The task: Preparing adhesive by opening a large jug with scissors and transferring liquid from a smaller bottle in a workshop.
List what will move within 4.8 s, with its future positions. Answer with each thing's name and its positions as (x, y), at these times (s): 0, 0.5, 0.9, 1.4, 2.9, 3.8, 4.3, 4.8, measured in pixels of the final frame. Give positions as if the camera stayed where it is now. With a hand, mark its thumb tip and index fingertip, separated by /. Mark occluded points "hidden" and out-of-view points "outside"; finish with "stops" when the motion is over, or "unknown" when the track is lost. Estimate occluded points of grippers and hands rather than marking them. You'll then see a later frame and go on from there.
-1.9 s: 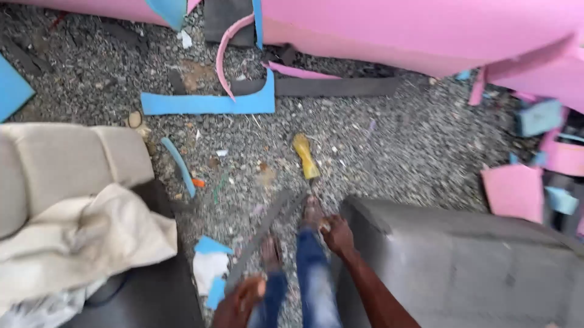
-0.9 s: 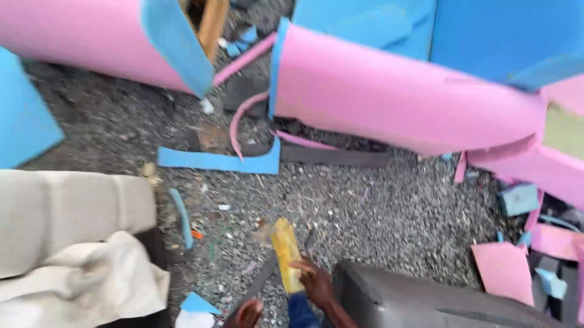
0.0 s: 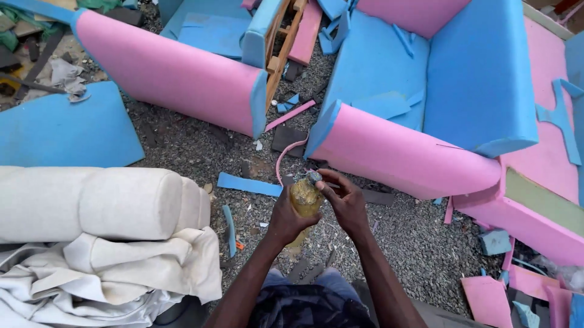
glue-crusted yellow plastic bottle: (302, 208) (300, 139) (305, 43) (220, 15) outside (208, 60) stops
yellow plastic bottle with label: hidden hidden (218, 62) (218, 62) (218, 62) outside outside outside
left hand: (324, 215)/(302, 189) (315, 154)/(300, 120) (313, 63)/(304, 41) (236, 37)/(230, 27) outside outside outside outside
right hand: (318, 184)/(320, 170) (294, 106)/(298, 120) (297, 10)/(299, 27) outside outside outside outside outside

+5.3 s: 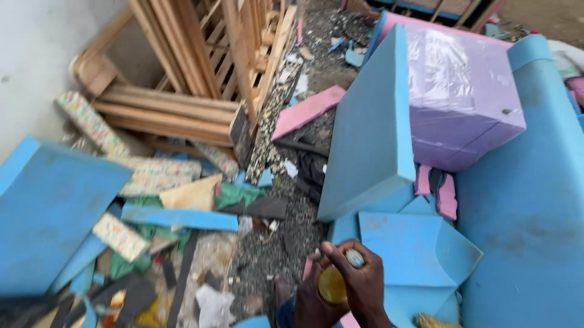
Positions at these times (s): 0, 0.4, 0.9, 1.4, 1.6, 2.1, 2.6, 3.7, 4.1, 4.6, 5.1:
yellow plastic bottle with label: (333, 283) (315, 132) (323, 33) outside outside outside outside outside outside outside outside
small grey bottle cap: (354, 259) (334, 97) outside outside outside outside outside outside outside outside outside
left hand: (346, 292)/(328, 253) (322, 150)/(316, 136) (325, 48)/(327, 41) outside outside outside outside outside outside outside outside
right hand: (322, 240)/(329, 259) (318, 85)/(321, 104) outside outside outside outside outside outside outside outside outside

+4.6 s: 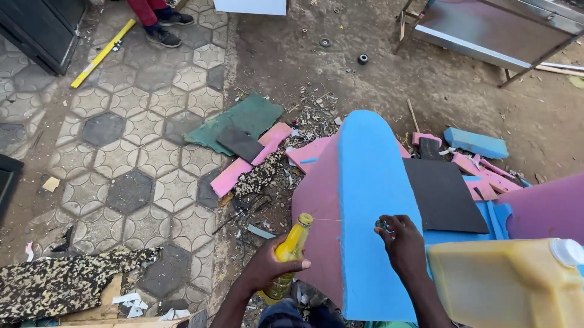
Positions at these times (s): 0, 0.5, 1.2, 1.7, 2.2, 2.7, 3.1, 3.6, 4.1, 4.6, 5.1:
yellow plastic bottle with label: (287, 260) (316, 269) (316, 272) (377, 285) (375, 274) (413, 274) (429, 261) (425, 245) (425, 242) (418, 237) (425, 237)
small grey bottle cap: (381, 224) (370, 233) stops
large yellow adhesive jug with white cap: (506, 281) (506, 281) (496, 283) (478, 270) (482, 275) (436, 241) (451, 239) (445, 240) (458, 241) (458, 243) (463, 246)
left hand: (310, 265)/(304, 253) (342, 287)/(319, 268) (335, 290)/(328, 269) (399, 287)/(396, 276) (398, 274)/(395, 262) (446, 289)/(443, 247) (459, 286)/(459, 246) (454, 278)/(453, 243) (450, 274)/(446, 231) (446, 274)/(438, 223) (454, 275)/(445, 225)
right hand: (378, 229)/(380, 221) (385, 234)/(379, 223) outside (566, 267)/outside outside (484, 227)/(501, 248) (470, 258)/(481, 258) (459, 251)/(467, 261) (485, 259)/(512, 286) (486, 265)/(491, 267) (494, 275)/(482, 251)

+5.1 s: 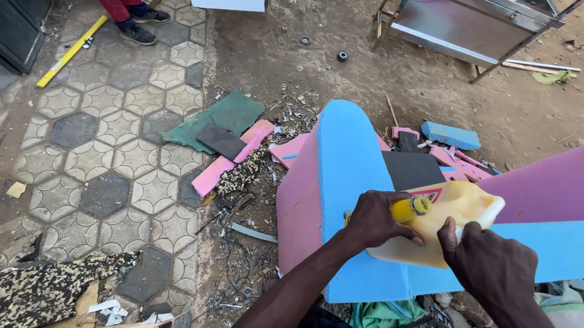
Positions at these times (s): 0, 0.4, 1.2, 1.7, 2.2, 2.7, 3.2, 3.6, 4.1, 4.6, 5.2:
yellow plastic bottle with label: (397, 210) (397, 210) (401, 209) (400, 202) (476, 171) (478, 175) (455, 170) (478, 181) (465, 176) (469, 180) (476, 182)
large yellow adhesive jug with white cap: (436, 224) (434, 222) (435, 221) (431, 213) (422, 215) (430, 214) (425, 219) (430, 223) (428, 223) (438, 226) (448, 226)
left hand: (423, 242)/(415, 198) (426, 239)/(418, 202) (426, 238)/(416, 197) (426, 229)/(416, 190) (495, 199)/(495, 176) (502, 202)/(492, 175) (488, 195)/(473, 176) (510, 208)/(490, 185) (499, 200)/(483, 180) (507, 202)/(486, 184) (514, 207)/(493, 187)
right hand: (462, 244)/(451, 223) (452, 226)/(476, 245) (461, 220)/(480, 253) (456, 209)/(478, 227) (448, 211)/(462, 231) (469, 217)/(480, 243) (463, 212)/(474, 227) (482, 223)/(485, 254) (465, 218)/(490, 249) (485, 225)/(499, 232) (481, 247)/(503, 229)

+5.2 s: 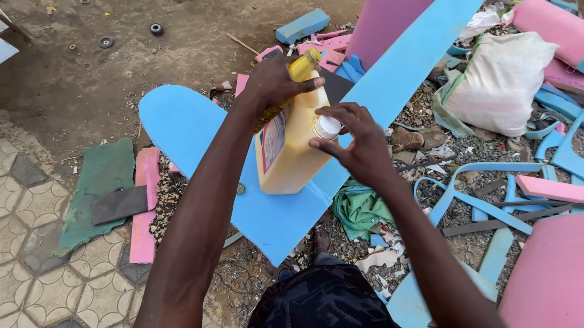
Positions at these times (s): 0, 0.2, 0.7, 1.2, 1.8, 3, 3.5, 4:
yellow plastic bottle with label: (289, 80) (293, 78) (294, 80) (286, 90) (289, 83) hidden hidden outside
large yellow adhesive jug with white cap: (292, 139) (293, 139) (292, 143) (304, 144) (290, 150) (333, 222) outside outside
left hand: (323, 80)/(308, 71) (326, 82)/(313, 71) (327, 86)/(311, 64) (324, 85)/(319, 77) (317, 91)/(305, 65) unknown
right hand: (312, 142)/(317, 112) (326, 148)/(313, 123) (323, 155)/(315, 123) (324, 156)/(317, 130) (313, 113)/(318, 106) (356, 224)/(342, 237) outside outside

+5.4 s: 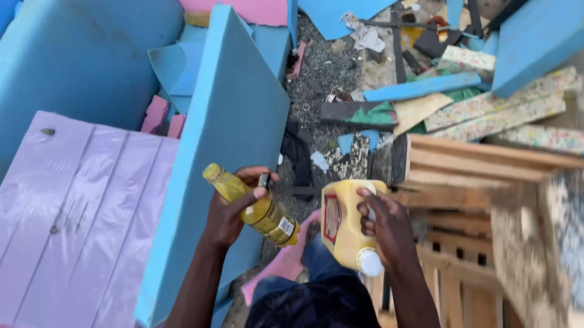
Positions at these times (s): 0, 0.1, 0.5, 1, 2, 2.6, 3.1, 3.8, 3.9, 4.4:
yellow plastic bottle with label: (254, 208) (265, 162) (261, 18) outside outside outside outside outside outside outside
small grey bottle cap: (265, 180) (274, 135) outside outside hidden hidden hidden hidden hidden hidden
large yellow adhesive jug with white cap: (353, 223) (366, 187) (377, 60) outside outside outside outside outside outside outside
left hand: (265, 194)/(267, 176) (271, 143)/(276, 131) outside outside outside outside outside outside outside outside
right hand: (365, 196)/(356, 199) (374, 157)/(366, 161) (393, 23)/(383, 36) outside outside outside outside outside outside outside

